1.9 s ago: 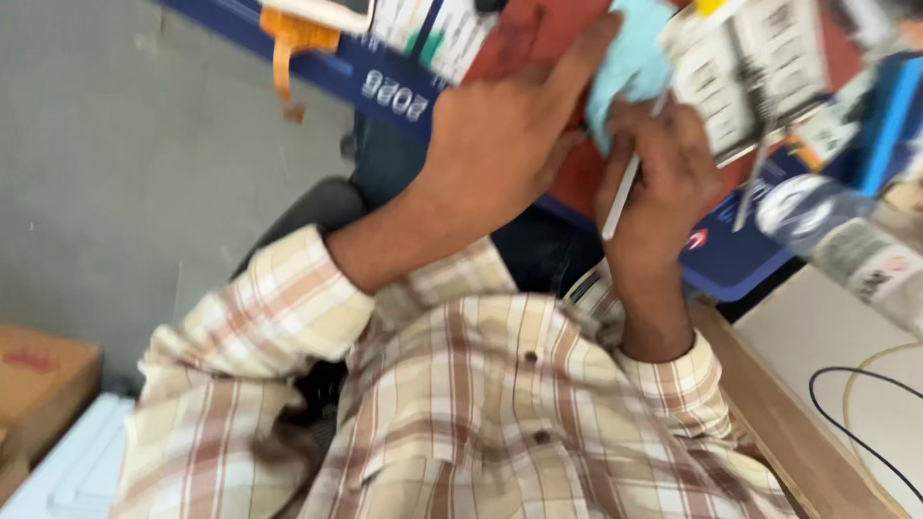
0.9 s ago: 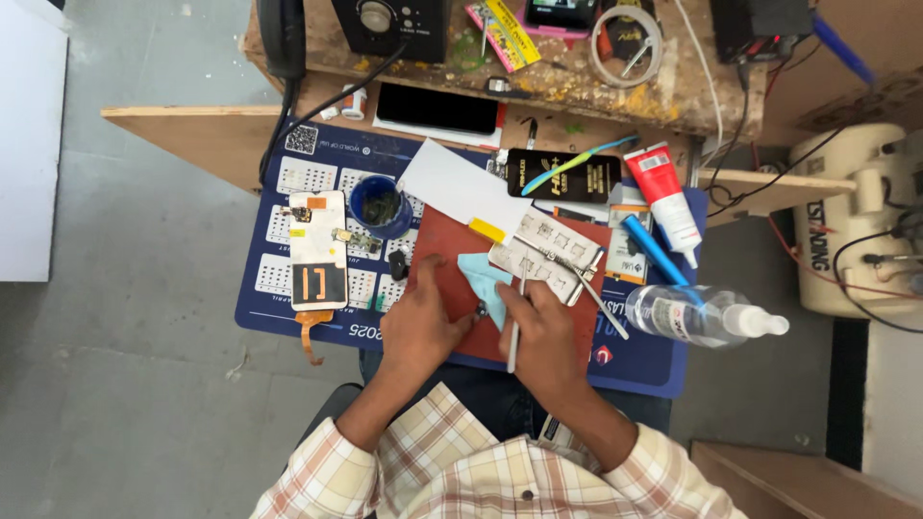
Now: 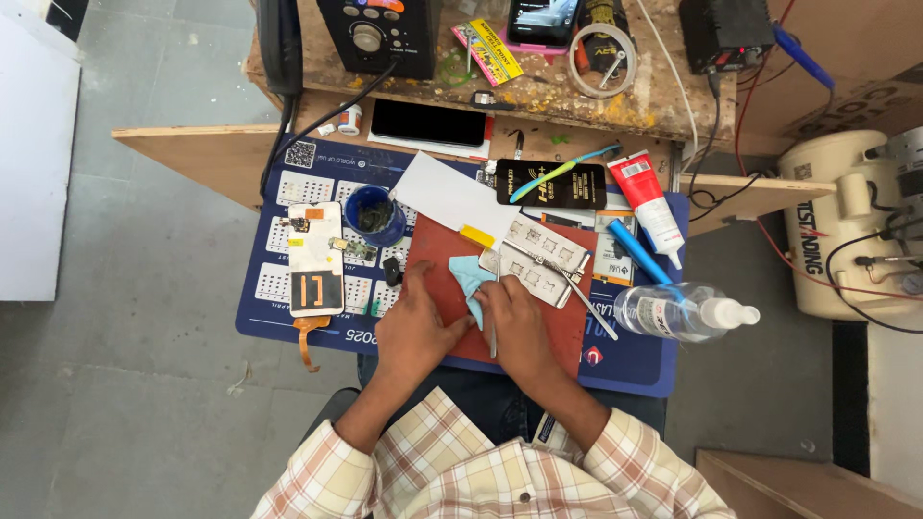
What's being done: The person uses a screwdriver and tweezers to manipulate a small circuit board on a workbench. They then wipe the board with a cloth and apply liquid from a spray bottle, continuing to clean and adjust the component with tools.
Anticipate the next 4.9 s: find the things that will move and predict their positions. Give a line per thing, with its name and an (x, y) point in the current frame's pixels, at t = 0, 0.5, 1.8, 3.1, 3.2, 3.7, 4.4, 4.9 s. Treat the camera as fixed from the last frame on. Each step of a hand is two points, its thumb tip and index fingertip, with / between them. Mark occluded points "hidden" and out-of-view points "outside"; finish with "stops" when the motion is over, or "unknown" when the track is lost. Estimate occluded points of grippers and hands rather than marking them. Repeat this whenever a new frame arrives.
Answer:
light blue cleaning cloth: (469, 281) (471, 288) (471, 289) (483, 298) (484, 299) (482, 306) (473, 299) (475, 288)
slim metal tweezers: (495, 306) (507, 304) (491, 319) (586, 220) (586, 220) (574, 228) stops
left hand: (469, 325)/(423, 263) (467, 318)/(441, 274) (464, 317)/(453, 310) (479, 315)/(470, 307) (480, 315)/(468, 307) (471, 309)/(476, 290) (468, 303)/(477, 290) (470, 286)/(478, 282)
right hand: (478, 297)/(484, 291) (490, 291)/(496, 286) (494, 313)/(477, 294) (570, 270)/(574, 210) (570, 273)/(572, 210) (500, 307)/(499, 279) (485, 310)/(487, 278) (484, 304)/(489, 272)

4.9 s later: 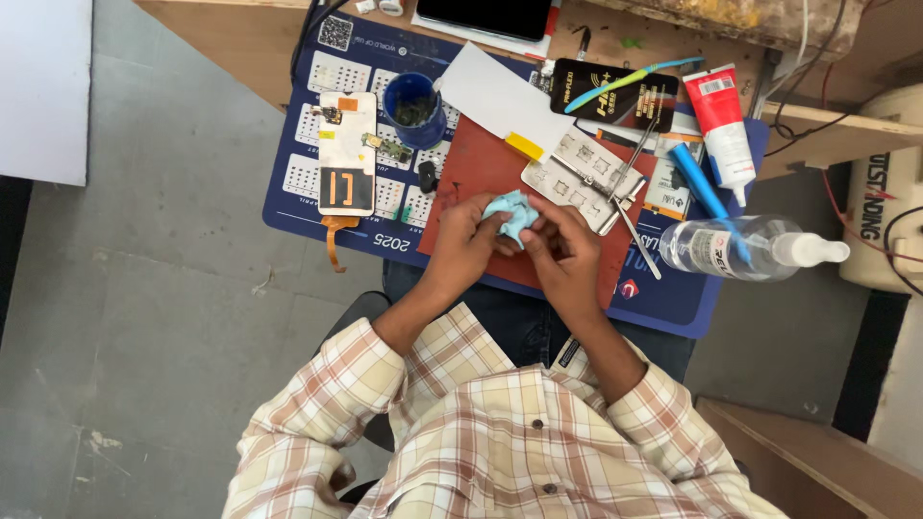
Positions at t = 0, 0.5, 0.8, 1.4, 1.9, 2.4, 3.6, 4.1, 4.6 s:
light blue cleaning cloth: (511, 215) (515, 211) (520, 211) (513, 202) (527, 232) (518, 224) (510, 217) (536, 229) (624, 272)
small blue circuit board: hidden (522, 206) (527, 212) (542, 227) hidden hidden hidden (493, 207) (497, 218)
left hand: (505, 213)/(514, 210) (505, 227)/(513, 195) (509, 239)/(516, 180) (485, 209)/(519, 174) (524, 244)/(525, 237) (515, 219)/(517, 225) (509, 219)/(512, 205) (491, 217)/(500, 180) (486, 209)/(487, 200)
right hand: (519, 233)/(529, 199) (539, 224)/(566, 206) (529, 230)/(545, 205) (546, 225)/(556, 206) (529, 228)/(533, 210) (528, 239)/(526, 231) (542, 233)/(537, 233) (569, 233)/(551, 227) (628, 269)/(629, 266)

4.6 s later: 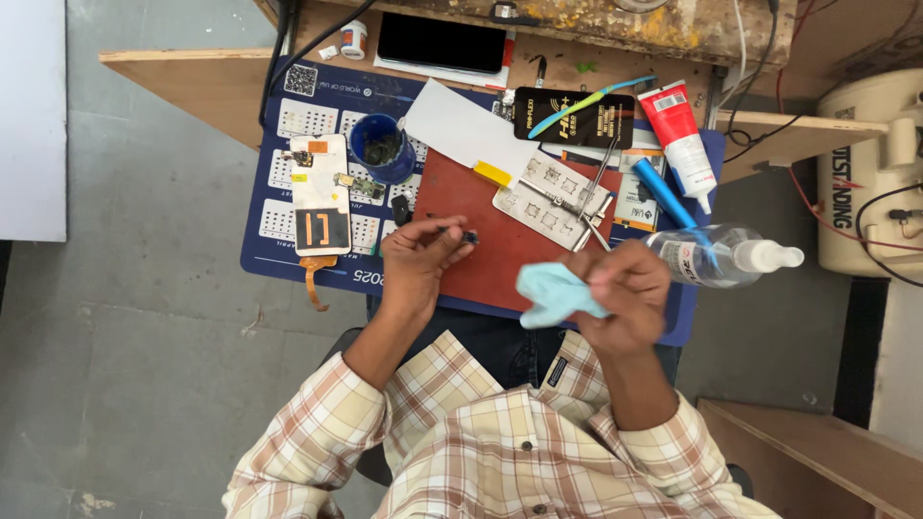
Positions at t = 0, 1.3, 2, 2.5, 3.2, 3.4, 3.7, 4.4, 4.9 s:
light blue cleaning cloth: (558, 294) (489, 268) (504, 256) (527, 150) stops
small blue circuit board: (469, 238) hidden (491, 248) (488, 244) (580, 305) (577, 324) (565, 339) (535, 258) (543, 243)
left hand: (456, 230)/(457, 222) (481, 249)/(483, 239) (479, 250)/(479, 242) (472, 267)/(470, 268) (549, 332)/(545, 300) (531, 348)/(532, 317) (520, 352)/(516, 324) (519, 256)/(521, 242) (518, 261)/(534, 219)
right hand: (590, 280)/(591, 277) (499, 249)/(494, 232) (514, 244)/(513, 241) (518, 247)/(534, 211) (621, 314)/(615, 274) (612, 334)/(615, 289) (601, 353)/(601, 309) (554, 259)/(557, 257) (584, 252)/(570, 243)

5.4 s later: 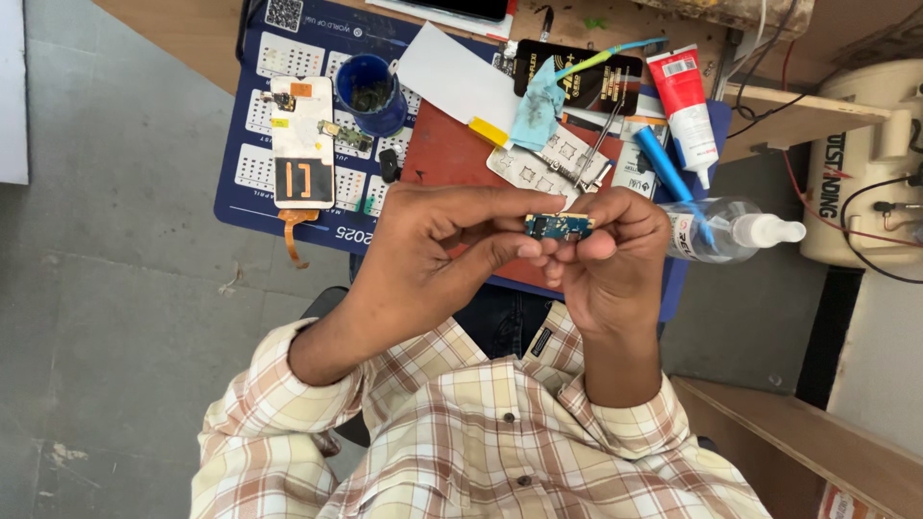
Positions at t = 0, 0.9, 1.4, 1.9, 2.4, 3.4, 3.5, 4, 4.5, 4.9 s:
small blue circuit board: (560, 226) (524, 224) (508, 212) (494, 202) (493, 191) (492, 200) (490, 200) (483, 207) (485, 207) (483, 200)
left hand: (527, 240)/(555, 196) (524, 229)/(515, 229) (520, 229)/(505, 235) (495, 191)/(477, 204) (490, 168)/(481, 180) (477, 208)/(480, 191) (477, 211)/(475, 196) (482, 216)/(490, 196) (484, 223)/(490, 192) (492, 219)/(482, 196)
right hand: (601, 242)/(586, 222) (540, 233)/(544, 231) (519, 233)/(522, 218) (518, 238)/(536, 178) (497, 361)/(484, 337) (508, 228)/(511, 206) (507, 225)/(508, 204) (506, 229)/(496, 209) (521, 223)/(508, 205) (532, 170)/(536, 128)

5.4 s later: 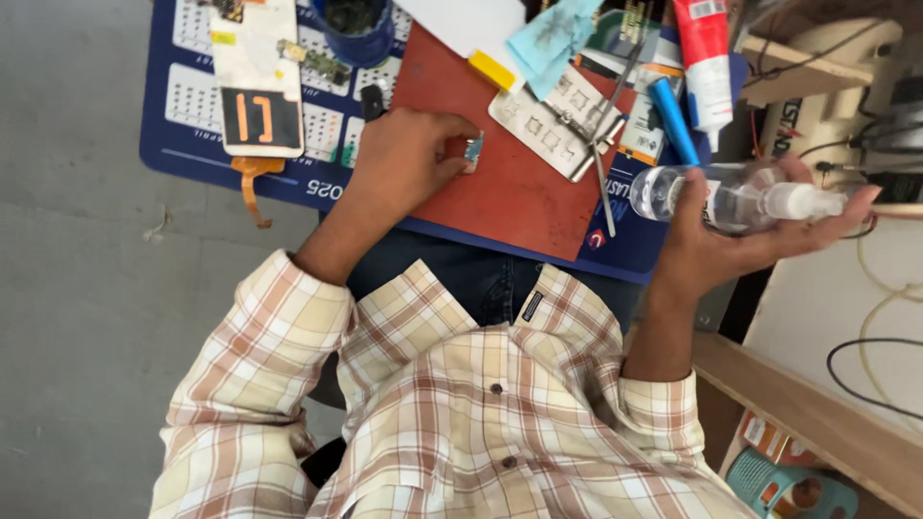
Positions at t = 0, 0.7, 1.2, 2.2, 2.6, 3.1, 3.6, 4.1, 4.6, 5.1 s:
clear plastic spray bottle: (728, 198) (527, 211) (524, 231) (531, 203) (534, 214) (533, 212) stops
right hand: (706, 175)/(881, 204) (503, 219)/(504, 135) (523, 239)/(507, 135) (503, 212)/(491, 122) (505, 220)/(497, 134) (505, 211)/(510, 127) (500, 212)/(506, 127) (510, 203)/(525, 124) (509, 203)/(522, 121) (507, 210)/(516, 129)

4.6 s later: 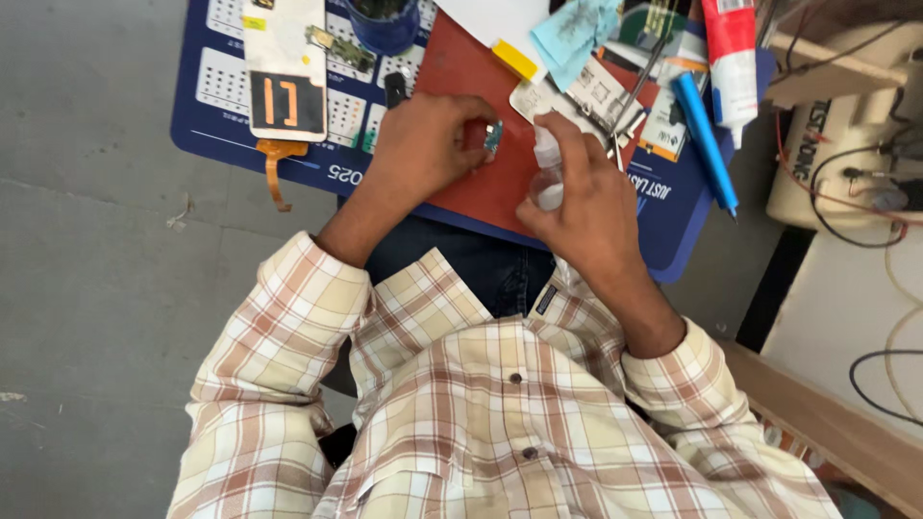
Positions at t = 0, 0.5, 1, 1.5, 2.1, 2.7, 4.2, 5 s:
light blue cleaning cloth: (574, 35) (574, 35) (574, 35) (574, 35) (572, 21) (522, 107) (526, 122) (491, 155)
small blue circuit board: (493, 137) (493, 140) (488, 137) (490, 146) (488, 144) (490, 156) (479, 150) (447, 136)
clear plastic spray bottle: (552, 200) (547, 204) (650, 202) (733, 165) (741, 160) stops
left hand: (489, 160)/(491, 121) (490, 162)/(491, 122) (485, 160)/(494, 110) (481, 172)/(490, 122) (482, 170)/(479, 133) (508, 118)/(516, 92) (475, 179)/(483, 130) (439, 163)/(444, 114)
right hand: (527, 200)/(542, 119) (525, 208)/(536, 127) (616, 183)/(719, 120) (699, 146)/(859, 166) (558, 77)/(573, 14) (535, 135)/(528, 122) (526, 116)/(533, 99) (508, 165)/(486, 130)

